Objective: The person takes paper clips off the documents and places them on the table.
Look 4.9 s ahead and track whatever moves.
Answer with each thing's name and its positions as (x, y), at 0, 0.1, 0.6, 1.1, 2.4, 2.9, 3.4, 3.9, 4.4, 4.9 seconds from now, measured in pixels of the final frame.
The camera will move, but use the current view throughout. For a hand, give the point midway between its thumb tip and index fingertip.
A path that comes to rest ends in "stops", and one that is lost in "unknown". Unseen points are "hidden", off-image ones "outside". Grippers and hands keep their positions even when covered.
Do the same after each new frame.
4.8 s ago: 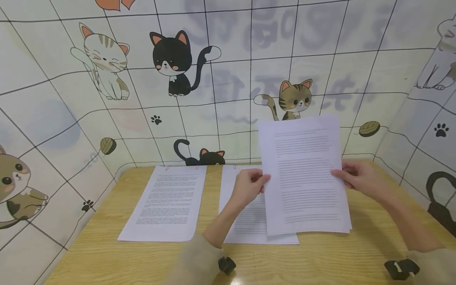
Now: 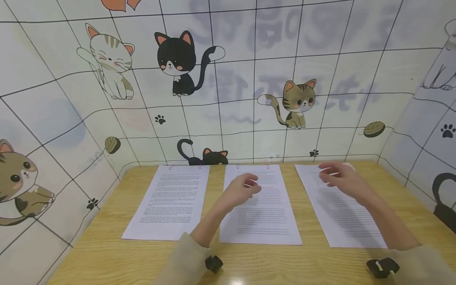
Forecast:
stack of printed white sheets: (259, 203) (259, 203) (259, 203) (259, 203) (259, 202) (260, 205) (263, 205) (266, 196) stops
blue paper clip: (237, 167) (237, 167) (237, 167) (237, 167) (239, 168) (243, 169) (241, 167) (239, 150) (239, 146) (241, 145)
pink paper clip: (269, 167) (269, 167) (269, 167) (269, 167) (269, 167) (273, 168) (271, 160) (277, 146) (279, 140) (286, 144)
left hand: (263, 184) (257, 184) (234, 184) (225, 186) (230, 191) (231, 190) (233, 192) (233, 187) stops
right hand: (322, 171) (318, 172) (304, 180) (298, 187) (290, 190) (288, 191) (290, 189) (294, 181) (297, 177) (294, 184)

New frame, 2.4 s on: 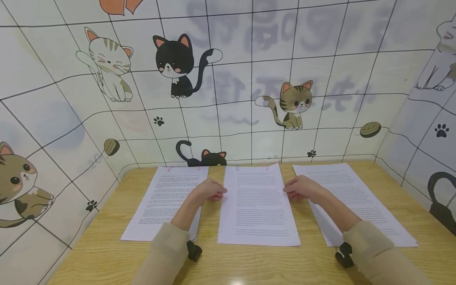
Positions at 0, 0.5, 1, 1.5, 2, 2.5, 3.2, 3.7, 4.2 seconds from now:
stack of printed white sheets: (257, 203) (259, 205) (261, 205) (264, 196) (264, 195) (262, 198) (262, 199) (260, 200) (261, 202)
blue paper clip: (237, 169) (241, 169) (239, 168) (237, 151) (237, 146) (239, 146) (234, 145) (232, 146) (231, 148)
pink paper clip: (267, 168) (271, 169) (269, 161) (275, 146) (277, 141) (283, 145) stops
left hand: (229, 191) (230, 191) (231, 192) (231, 187) (236, 185) (234, 186) (230, 189) (229, 190) (223, 183)
right hand: (288, 190) (286, 191) (288, 189) (291, 181) (294, 178) (291, 184) (293, 188) stops

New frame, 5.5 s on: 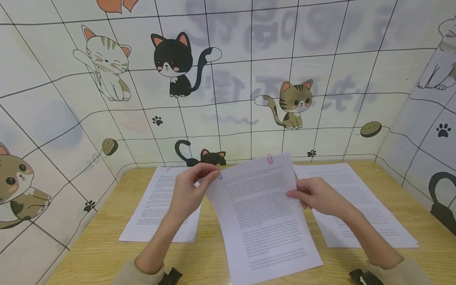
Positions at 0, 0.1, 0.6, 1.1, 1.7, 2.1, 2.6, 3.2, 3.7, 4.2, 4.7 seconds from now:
blue paper clip: (219, 175) (220, 176) (210, 168) (206, 166) (206, 175) (206, 184) (207, 198) (207, 217) (207, 229) stops
pink paper clip: (270, 159) (271, 160) (272, 158) (276, 155) (281, 150) stops
left hand: (222, 174) (222, 174) (213, 167) (208, 163) (209, 170) (210, 179) (211, 195) (212, 214) (210, 226) (209, 228) (209, 216)
right hand: (291, 197) (291, 197) (292, 196) (294, 193) (299, 190) stops

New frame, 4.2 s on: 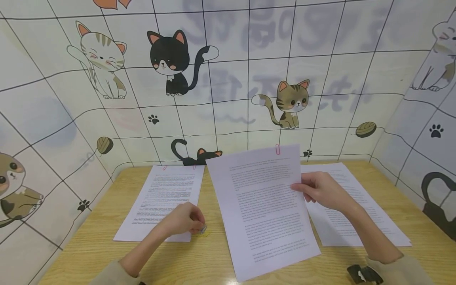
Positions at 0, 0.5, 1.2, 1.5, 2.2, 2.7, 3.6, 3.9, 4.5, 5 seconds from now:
pink paper clip: (278, 149) (277, 149) (274, 150) (274, 150) (273, 151) (271, 153) (269, 156) (265, 158) stops
left hand: (205, 227) (205, 215) (212, 193) (216, 187) (237, 174) (250, 161) (268, 150) (267, 154) stops
right hand: (294, 189) (294, 190) (291, 190) (291, 190) (287, 190) stops

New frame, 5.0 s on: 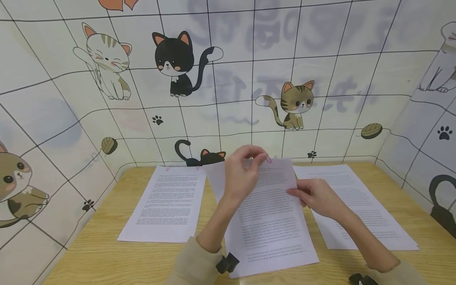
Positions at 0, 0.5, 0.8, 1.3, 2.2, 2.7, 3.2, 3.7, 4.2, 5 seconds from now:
pink paper clip: (269, 159) (263, 154) (255, 155) (243, 170) (221, 192) (211, 207) (206, 221) (200, 230) stops
left hand: (270, 155) (264, 150) (256, 152) (246, 166) (224, 189) (216, 203) (209, 217) (204, 227) (205, 228) (215, 206)

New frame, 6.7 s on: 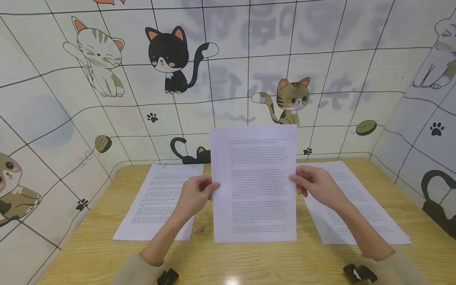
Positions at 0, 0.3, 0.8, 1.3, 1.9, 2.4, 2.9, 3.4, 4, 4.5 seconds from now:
stack of printed white sheets: (254, 184) (255, 184) (254, 191) (255, 198) stops
left hand: (221, 188) (223, 186) (223, 189) (225, 192) (226, 193) (226, 193) (225, 194) (217, 190) (201, 189) (187, 189)
right hand: (294, 181) (293, 180) (288, 182) (286, 186) (284, 189) (285, 191) (288, 189) (286, 180) (265, 178) (243, 184)

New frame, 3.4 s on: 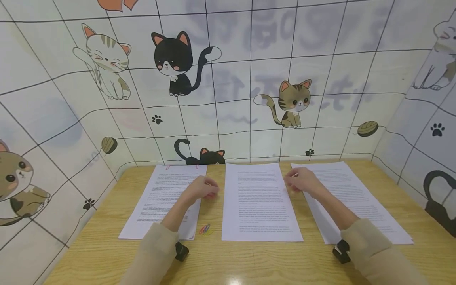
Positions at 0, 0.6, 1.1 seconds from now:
left hand: (220, 190) (205, 189) (190, 189)
right hand: (288, 180) (267, 178) (246, 184)

